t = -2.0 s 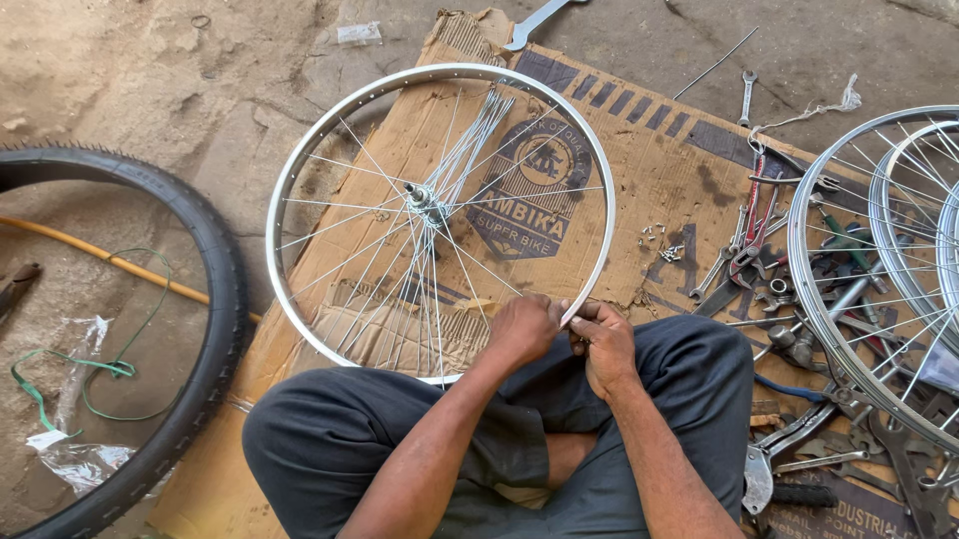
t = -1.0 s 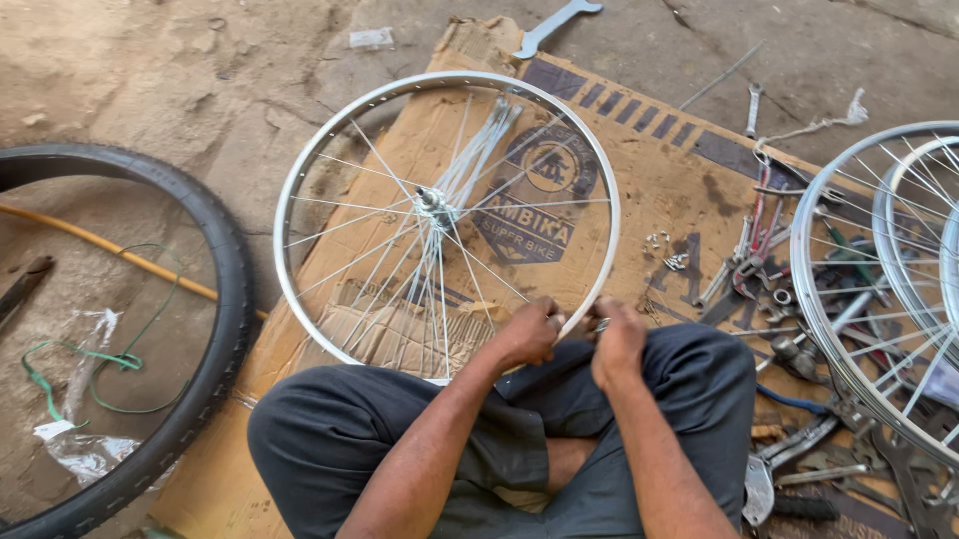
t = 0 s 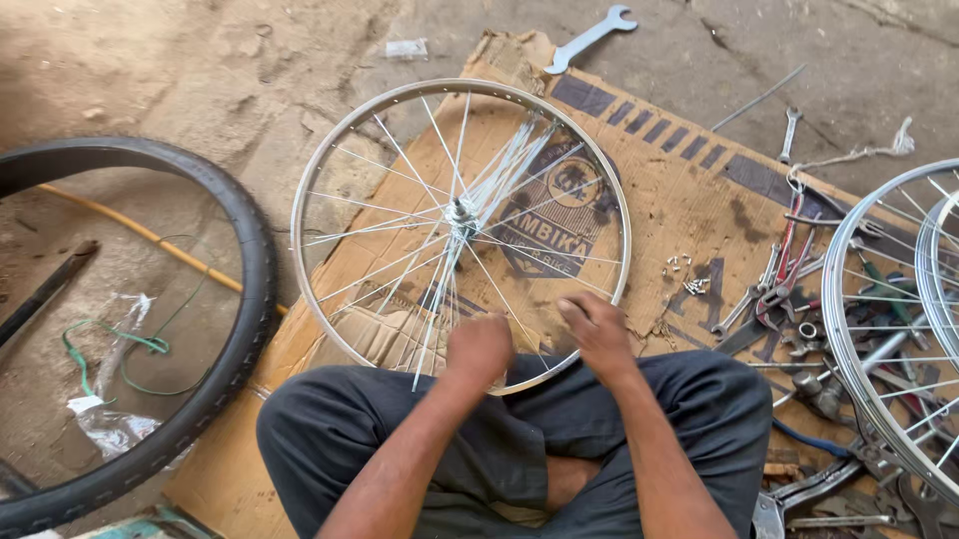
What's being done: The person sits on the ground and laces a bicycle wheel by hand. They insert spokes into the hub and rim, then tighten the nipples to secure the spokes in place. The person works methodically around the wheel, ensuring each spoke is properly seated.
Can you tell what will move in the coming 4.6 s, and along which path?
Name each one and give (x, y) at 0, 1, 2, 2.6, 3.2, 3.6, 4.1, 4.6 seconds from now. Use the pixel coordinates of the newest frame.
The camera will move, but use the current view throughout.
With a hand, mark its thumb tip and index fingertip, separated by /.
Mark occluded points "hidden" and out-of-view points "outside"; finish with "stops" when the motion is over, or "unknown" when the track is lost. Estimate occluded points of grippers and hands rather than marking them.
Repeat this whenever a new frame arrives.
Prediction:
left hand: (501, 330)/(498, 330) (493, 290)/(488, 292) (529, 353)/(524, 369) (539, 318)/(538, 324) (545, 306)/(537, 310) (544, 311)/(536, 314) stops
right hand: (563, 305)/(562, 307) (523, 230)/(521, 240) (604, 330)/(599, 324) (634, 324)/(635, 315) (570, 342)/(573, 333) (546, 345)/(551, 342) (541, 344)/(551, 339) (549, 341)/(561, 333)

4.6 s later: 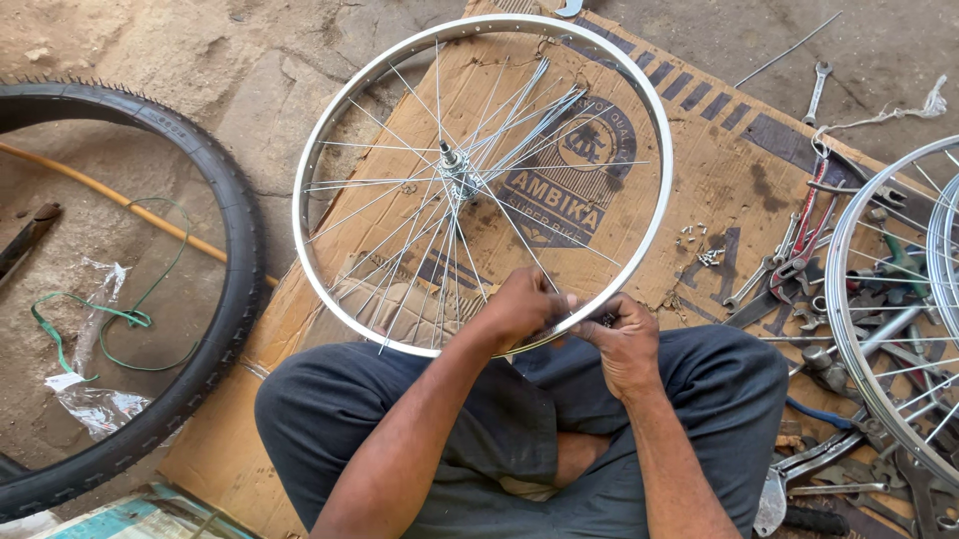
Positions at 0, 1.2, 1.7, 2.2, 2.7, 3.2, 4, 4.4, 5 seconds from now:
left hand: (575, 295)/(559, 300) (576, 313)/(567, 311) (572, 299)/(562, 305) (561, 292)/(558, 297) (571, 303)/(563, 305) (577, 307)/(571, 311) (547, 275)/(554, 288) (551, 288)/(550, 293) (559, 296)/(546, 288)
right hand: (575, 323)/(588, 314) (572, 330)/(582, 318) (574, 326)/(582, 317) (577, 326)/(584, 315) (579, 330)/(585, 320) (582, 330)/(588, 321) (592, 324)/(596, 322) (614, 303)/(615, 292) (615, 313)/(612, 302)

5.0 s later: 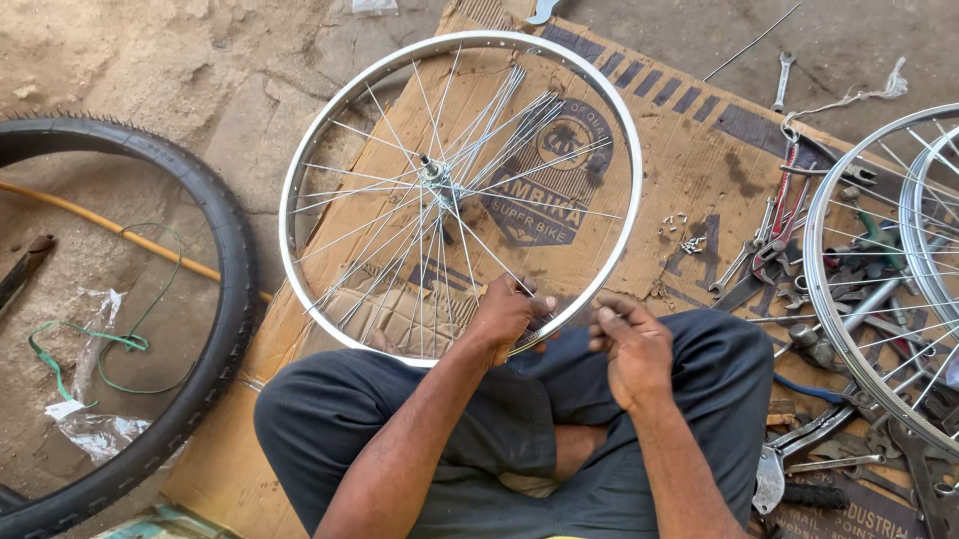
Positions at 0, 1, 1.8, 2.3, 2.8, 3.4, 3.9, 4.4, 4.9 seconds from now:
left hand: (552, 297)/(539, 290) (551, 297)/(540, 301) (552, 300)/(540, 308) (560, 312)/(558, 315) (561, 300)/(546, 312) (555, 299)/(544, 310) (559, 305)/(554, 309) (558, 302)/(544, 310) (562, 307)/(561, 313)
right hand: (607, 311)/(603, 301) (562, 332)/(567, 327) (554, 328)/(569, 318) (559, 329)/(572, 316) (562, 331)/(570, 317) (561, 327)/(569, 315) (565, 326)/(572, 316) (568, 324)/(573, 316) (573, 324)/(578, 315)

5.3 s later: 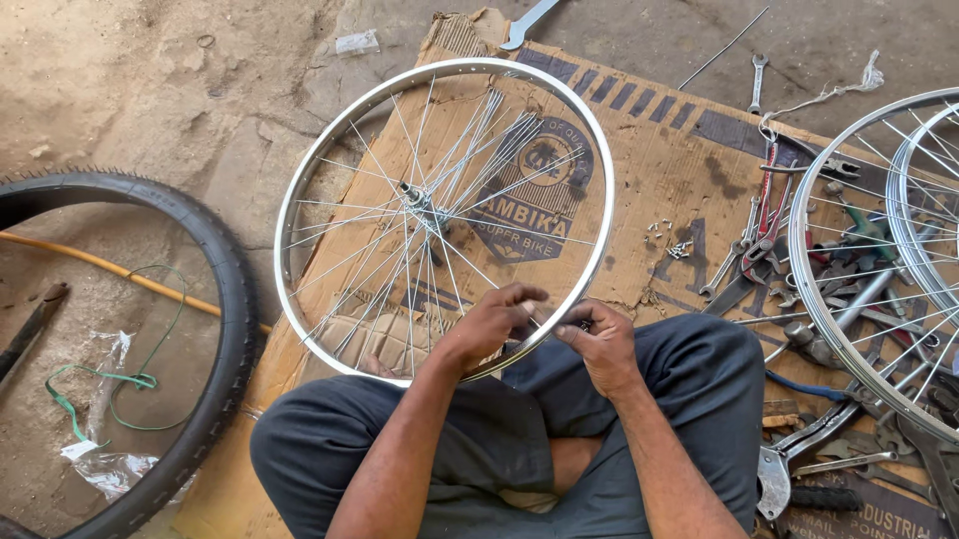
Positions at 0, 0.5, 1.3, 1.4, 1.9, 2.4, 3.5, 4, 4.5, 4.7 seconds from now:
silver spoked bicycle wheel: (439, 219) (442, 225) (431, 230) (431, 233) (429, 218) (433, 225) (424, 219) stops
left hand: (531, 303)/(546, 301) (543, 338)/(540, 345) (491, 282)/(469, 265) (489, 283)/(474, 270) (483, 297)/(474, 292) (441, 274)/(450, 267) (449, 263)/(444, 265) (450, 263)/(444, 267) (454, 264)/(442, 267) (463, 277)/(451, 261)
right hand: (556, 328)/(562, 320) (609, 301)/(616, 297) (527, 281)/(532, 288) (498, 253)/(512, 270) (438, 221)/(449, 239) (449, 250)/(458, 261) (485, 186)/(472, 194) (508, 289)/(492, 300) (479, 284)/(484, 283) (472, 309)/(472, 300)

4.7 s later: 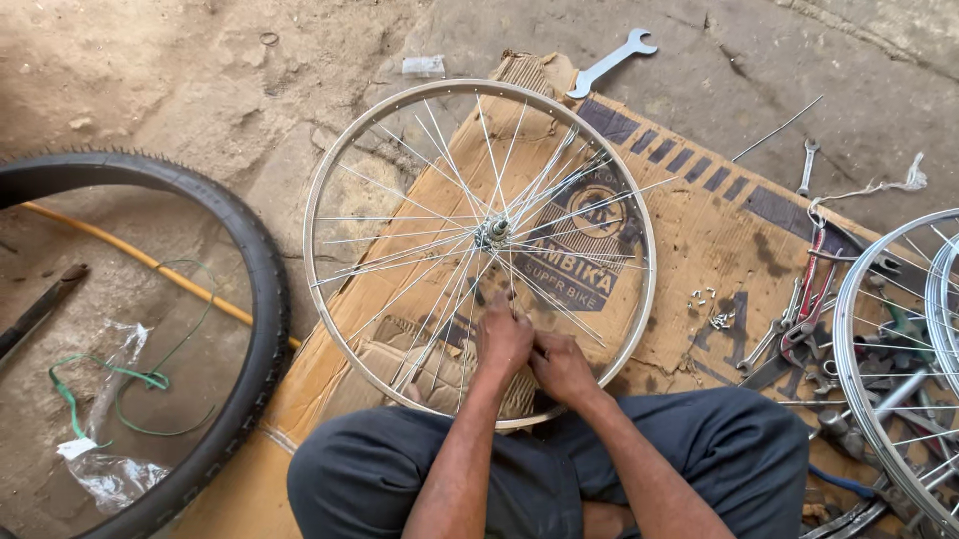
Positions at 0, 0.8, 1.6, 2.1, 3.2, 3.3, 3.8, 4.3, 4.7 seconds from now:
silver spoked bicycle wheel: (484, 247) (493, 243) (485, 240) (472, 253) (484, 263) stops
left hand: (523, 312)/(509, 294) (529, 380)/(520, 381) (564, 355)/(554, 359) (548, 384)/(550, 364) (541, 370)/(543, 377) (541, 368)/(540, 376) (532, 363)/(525, 355) (522, 328)/(519, 328) (521, 333)/(521, 336)
right hand: (527, 346)/(527, 336) (557, 354)/(560, 343) (664, 330)/(667, 324) (532, 314)/(536, 315) (517, 341)/(535, 352) (519, 340)/(533, 352) (516, 342)/(535, 355) (523, 352)/(529, 357) (534, 196)/(539, 206)

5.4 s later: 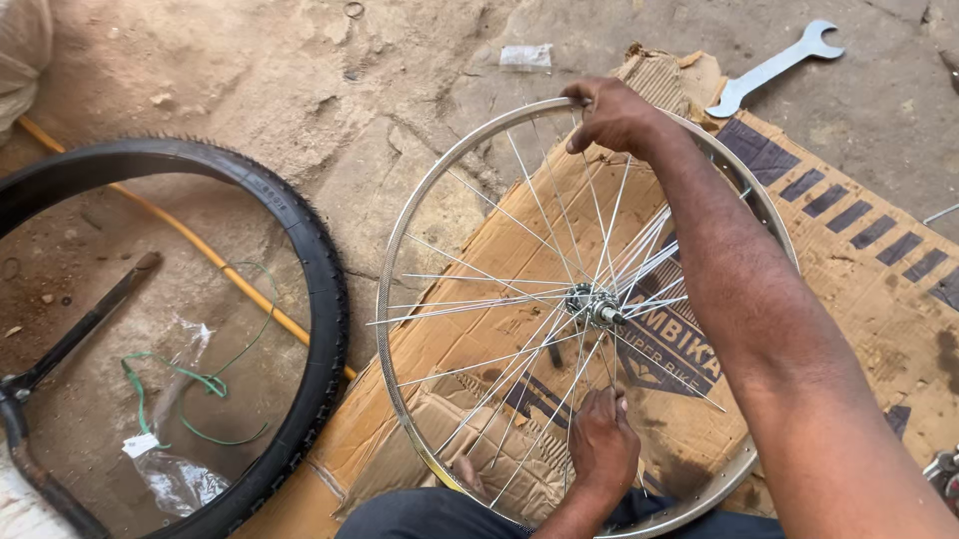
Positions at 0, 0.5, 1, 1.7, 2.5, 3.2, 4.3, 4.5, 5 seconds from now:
silver spoked bicycle wheel: (592, 311) (593, 310) (590, 313) (587, 315) (574, 271) (574, 284) (573, 274) stops
left hand: (619, 401)/(621, 396) (621, 406)/(621, 402) (620, 405)/(620, 404) (622, 408)/(621, 407) (631, 373)/(622, 366) (657, 449)/(644, 441) (700, 440)/(691, 435) (691, 425)/(682, 426) (696, 427)/(686, 427)
right hand: (570, 149)/(564, 95) (527, 150)/(498, 112) (528, 155)/(499, 123) (471, 186)/(424, 161) (621, 268)/(611, 248) (822, 469)/(811, 465) (699, 499)/(716, 492) (708, 488)/(723, 489) (704, 478)/(732, 477)

